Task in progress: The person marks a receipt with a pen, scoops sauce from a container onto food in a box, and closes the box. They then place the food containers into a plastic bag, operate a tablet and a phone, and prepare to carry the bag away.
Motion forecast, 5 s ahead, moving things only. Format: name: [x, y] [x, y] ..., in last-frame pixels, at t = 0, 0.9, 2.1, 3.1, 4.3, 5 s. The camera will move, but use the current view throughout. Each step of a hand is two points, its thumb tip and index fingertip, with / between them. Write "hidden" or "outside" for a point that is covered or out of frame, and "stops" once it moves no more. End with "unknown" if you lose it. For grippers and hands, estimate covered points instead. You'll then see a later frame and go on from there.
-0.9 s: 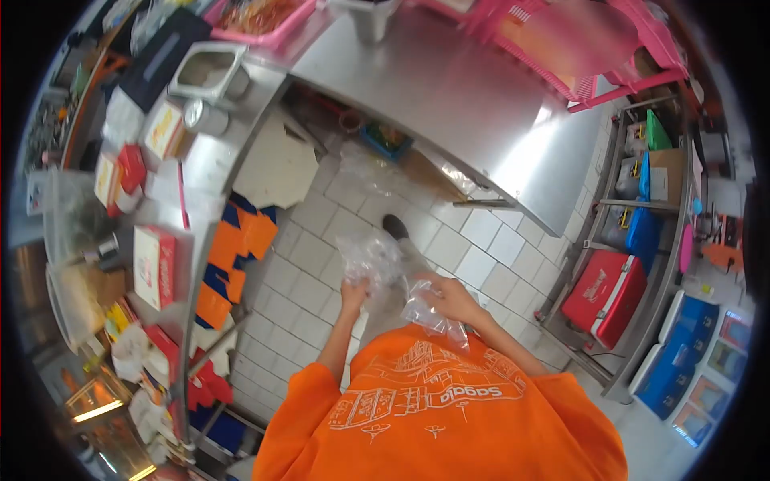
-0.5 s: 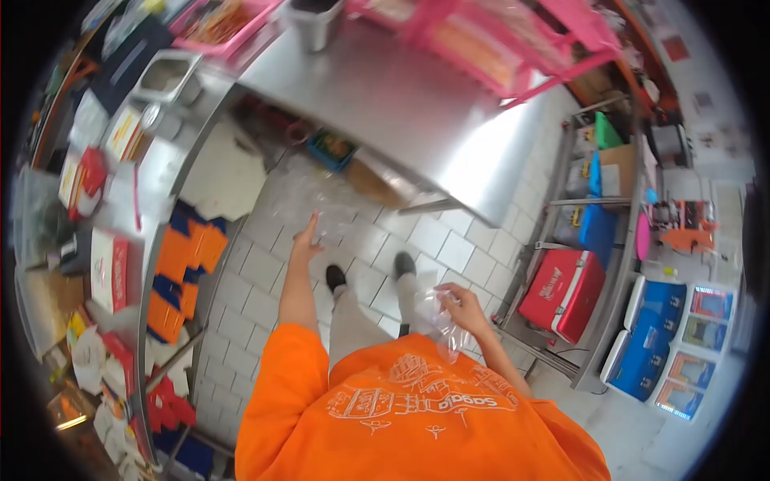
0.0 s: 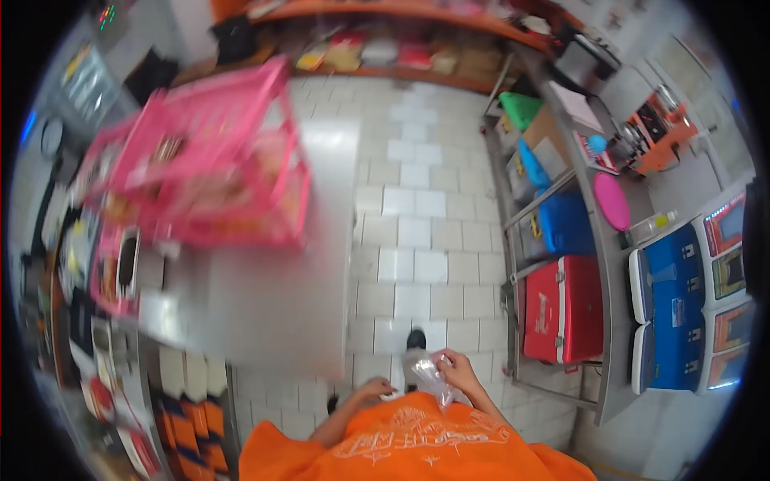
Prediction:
clear plastic bag: [428, 375] [402, 61] [344, 13] outside outside [371, 15]
left hand: [397, 388]/[393, 389] [393, 61]/[393, 54] [346, 12]/[347, 14] outside outside [368, 12]/[364, 18]
right hand: [436, 359]/[433, 356] [503, 202]/[505, 203] outside outside outside [371, 3]/[365, 3]

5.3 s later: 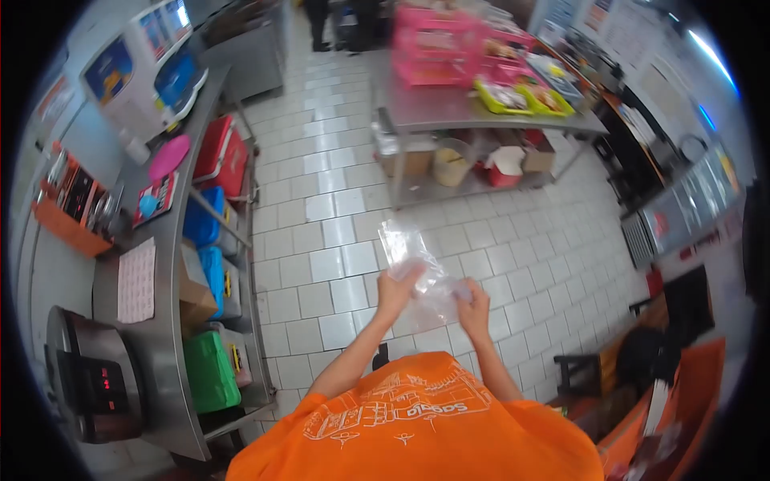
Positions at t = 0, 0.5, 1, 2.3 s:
clear plastic bag: [419, 279] [277, 127] [289, 68] [374, 19]
left hand: [423, 268]/[419, 267] [248, 118]/[253, 122] [274, 73]/[282, 74] [372, 20]/[367, 18]
right hand: [457, 294]/[454, 286] [311, 119]/[317, 117] [300, 58]/[297, 64] [371, 20]/[373, 22]

